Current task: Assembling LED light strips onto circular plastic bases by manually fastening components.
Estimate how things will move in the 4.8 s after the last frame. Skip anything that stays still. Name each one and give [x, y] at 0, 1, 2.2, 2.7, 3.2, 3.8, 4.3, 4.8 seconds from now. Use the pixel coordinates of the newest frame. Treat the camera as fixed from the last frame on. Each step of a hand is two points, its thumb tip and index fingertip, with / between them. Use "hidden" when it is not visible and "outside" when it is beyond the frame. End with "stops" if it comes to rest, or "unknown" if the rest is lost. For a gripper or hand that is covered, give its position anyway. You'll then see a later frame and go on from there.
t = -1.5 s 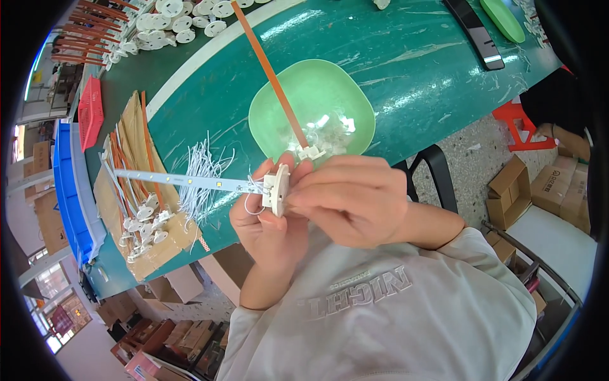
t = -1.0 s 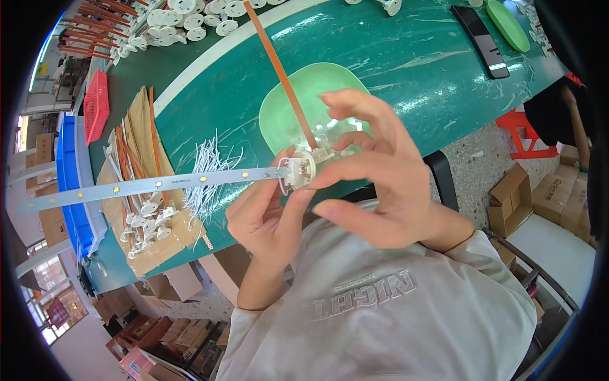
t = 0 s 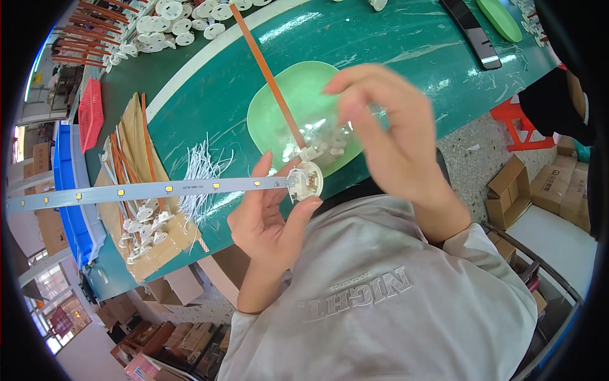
LED strip with round white base: [186, 188] [117, 196] [142, 154] stops
LED strip with round white base: [273, 86] [273, 86] [255, 104] [250, 97] [269, 85] stops
left hand: [316, 196]/[270, 153] [133, 227]/[130, 220] [297, 196]/[303, 153] [315, 195]/[293, 162] [322, 190]/[304, 154] [304, 169]/[311, 154] [295, 168]/[310, 155] [300, 164]/[306, 150]
right hand: [343, 112]/[341, 102] [353, 93]/[349, 92] [332, 178]/[332, 167] [318, 183]/[320, 175] [339, 174]/[332, 172] [337, 171]/[338, 165] [340, 176]/[349, 168] [343, 169]/[346, 164]

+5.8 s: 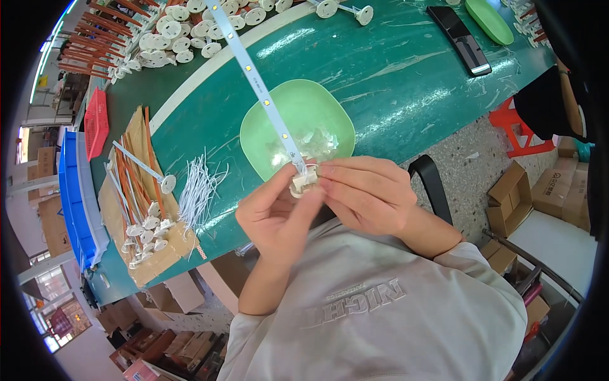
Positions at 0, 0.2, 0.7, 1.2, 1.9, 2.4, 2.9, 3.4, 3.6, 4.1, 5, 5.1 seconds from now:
LED strip with round white base: [264, 95] [255, 110] [286, 111] [303, 111] [275, 108] [317, 95] [294, 101] [279, 113] [291, 115] [286, 123] [286, 131] [282, 131]
left hand: [307, 183]/[294, 159] [313, 201]/[294, 171] [314, 213]/[313, 197] [311, 202]/[309, 184] [297, 193]/[299, 175] [279, 164]/[274, 150] [305, 182]/[306, 167] [311, 188]/[310, 177] [268, 160]/[267, 156] [299, 171]/[323, 158] [298, 181]/[332, 170] [297, 181]/[331, 172]
right hand: [326, 183]/[325, 178] [337, 182]/[329, 172] [316, 186]/[305, 179] [319, 173]/[307, 173] [335, 198]/[331, 193] [352, 173]/[355, 169] [344, 187]/[347, 183] [342, 192]/[341, 188] [345, 189]/[347, 187] [343, 200]/[347, 198] [338, 200]/[349, 203] [337, 202]/[348, 202]

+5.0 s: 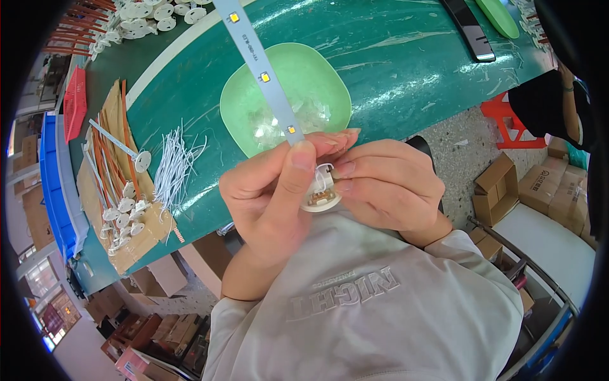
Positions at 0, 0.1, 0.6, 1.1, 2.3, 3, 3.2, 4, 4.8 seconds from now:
LED strip with round white base: [273, 93] [268, 94] [220, 85] [252, 91] [268, 86] [186, 92] [170, 83] [141, 87] [148, 89]
left hand: [286, 153]/[328, 142] [286, 153]/[326, 144] [291, 179]/[266, 117] [287, 168]/[273, 119] [284, 169]/[276, 118] [227, 159]/[231, 122] [214, 139]/[221, 101] [152, 143]/[196, 71] [152, 156]/[200, 85]
right hand: [331, 178]/[346, 181] [330, 180]/[344, 181] [303, 156]/[297, 145] [267, 141]/[259, 129] [270, 133]/[263, 118] [291, 113]/[284, 106] [288, 105]/[284, 103] [270, 132]/[265, 122] [277, 162]/[269, 152]

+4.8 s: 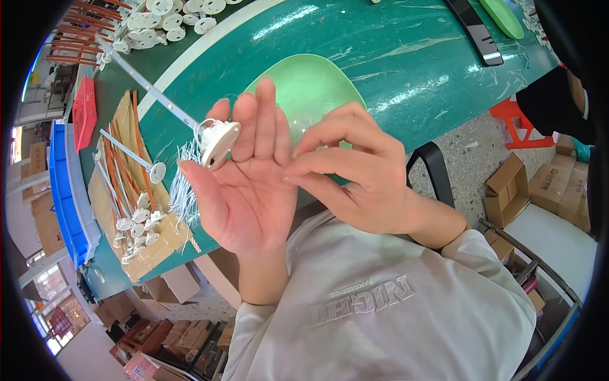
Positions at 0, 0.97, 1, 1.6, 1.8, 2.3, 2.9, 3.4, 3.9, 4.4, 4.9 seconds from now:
LED strip with round white base: [167, 102] [175, 120] [174, 119] [212, 108] [203, 123] [200, 129] [151, 124] [112, 184] hidden hidden hidden
LED strip with round white base: hidden hidden hidden hidden hidden hidden hidden hidden outside hidden [217, 87]
left hand: [173, 170]/[222, 99] [215, 165]/[255, 101] [213, 168]/[254, 103] [210, 172]/[267, 110] [215, 178]/[265, 118] [219, 177]/[257, 125] [226, 205]/[242, 153] [141, 212]/[130, 214] [132, 222]/[122, 224] [142, 220]/[123, 222] [258, 184]/[280, 127]
right hand: [299, 175]/[291, 166] [296, 167]/[284, 153] [296, 170]/[282, 155] [293, 168]/[284, 160] [292, 162]/[290, 159] [279, 168]/[280, 166] [283, 152]/[272, 138] [339, 82]/[337, 78] outside outside [299, 176]/[284, 161]

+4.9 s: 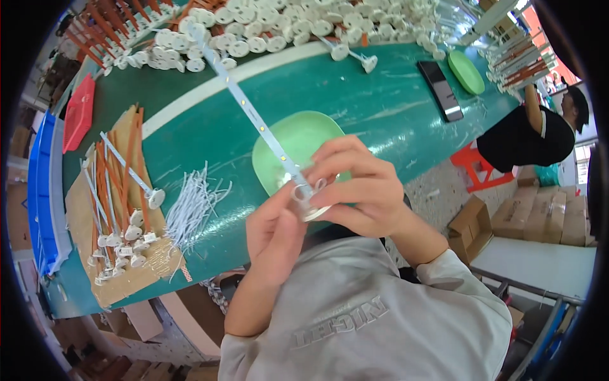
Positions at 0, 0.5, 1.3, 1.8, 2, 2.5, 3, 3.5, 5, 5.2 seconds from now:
LED strip with round white base: [261, 128] [246, 131] [324, 146] [354, 143] [361, 153] [362, 160] [290, 160] [287, 160] [218, 164] [208, 160]
left hand: [288, 211]/[303, 169] [311, 228]/[306, 186] [313, 236]/[297, 195] [293, 219]/[275, 198] [297, 222]/[284, 202] [302, 226]/[291, 204] [287, 227]/[276, 197] [280, 231]/[280, 199] [266, 233]/[261, 202] [264, 227]/[254, 194]
right hand: [316, 208]/[314, 193] [320, 215]/[329, 208] [323, 223]/[325, 220] [326, 212]/[315, 206] [318, 209]/[308, 203] [318, 219]/[311, 209] [372, 163]/[378, 159] [322, 207]/[322, 196] [316, 150]/[310, 143] [319, 168]/[315, 161]

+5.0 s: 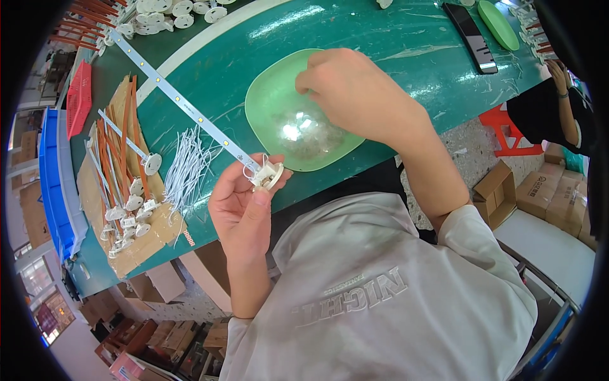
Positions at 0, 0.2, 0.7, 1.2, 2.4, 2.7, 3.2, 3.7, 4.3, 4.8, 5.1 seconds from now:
LED strip with round white base: [198, 116] [186, 113] [215, 134] [245, 145] [200, 146] [149, 145] [99, 153] hidden hidden hidden hidden
LED strip with round white base: hidden hidden hidden hidden hidden hidden hidden hidden hidden [259, 89] [241, 73]
left hand: [257, 191]/[251, 155] [254, 184]/[243, 146] [234, 217]/[253, 138] [246, 255]/[274, 153] [280, 240]/[278, 166] [248, 213]/[234, 170] [132, 177]/[117, 181] [141, 180]/[141, 166] [166, 204]/[145, 195] [311, 221]/[307, 152] [320, 195]/[309, 132]
right hand: [321, 92]/[313, 83] [321, 111]/[314, 103] [313, 211]/[319, 217] [308, 229]/[320, 232] [312, 196]/[312, 205] [294, 197]/[292, 191] [357, 123]/[359, 117] outside outside [324, 203]/[333, 189] [337, 177]/[342, 174]

